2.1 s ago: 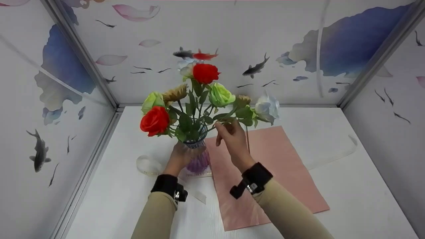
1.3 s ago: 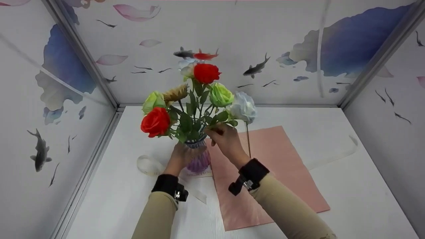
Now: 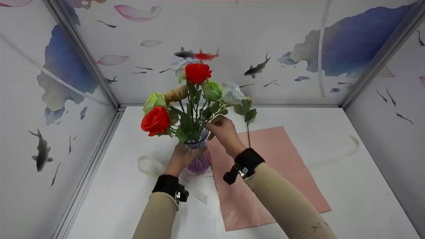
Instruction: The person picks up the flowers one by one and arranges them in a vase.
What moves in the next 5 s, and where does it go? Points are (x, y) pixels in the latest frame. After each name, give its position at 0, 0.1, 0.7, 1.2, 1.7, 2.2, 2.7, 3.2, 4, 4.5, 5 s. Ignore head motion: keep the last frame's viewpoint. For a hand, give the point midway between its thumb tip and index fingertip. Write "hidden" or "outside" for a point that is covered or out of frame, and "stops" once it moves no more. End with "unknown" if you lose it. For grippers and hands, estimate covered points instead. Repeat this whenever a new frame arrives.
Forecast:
pale blue rose: (232, 94) (231, 94) (229, 109) stops
yellow sunflower with long stem: (246, 104) (246, 104) (246, 104) (246, 104) (246, 104) (245, 103) (244, 102) (243, 100) (295, 78) (322, 76) (337, 74)
right hand: (210, 126) (210, 127) (218, 138) (247, 139) (255, 151) (254, 158) (258, 159) (259, 158) (259, 145) (249, 139) (236, 137)

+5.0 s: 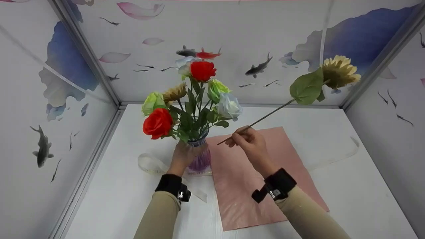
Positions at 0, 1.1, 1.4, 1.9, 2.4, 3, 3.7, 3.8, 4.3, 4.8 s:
yellow sunflower with long stem: (338, 74) (315, 55) (293, 48) (274, 48) (255, 57) (245, 123) (247, 104) (252, 100) (257, 98) (235, 119)
right hand: (236, 136) (213, 132) (210, 133) (206, 133) (202, 135) (200, 130) (207, 124) (209, 122) (213, 123) (208, 130)

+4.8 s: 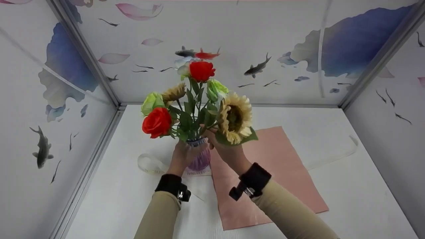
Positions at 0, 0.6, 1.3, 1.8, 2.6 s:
yellow sunflower with long stem: (234, 119) (226, 119) (234, 106) (226, 117) (218, 118)
right hand: (207, 130) (212, 128) (214, 126) (215, 130) (248, 140)

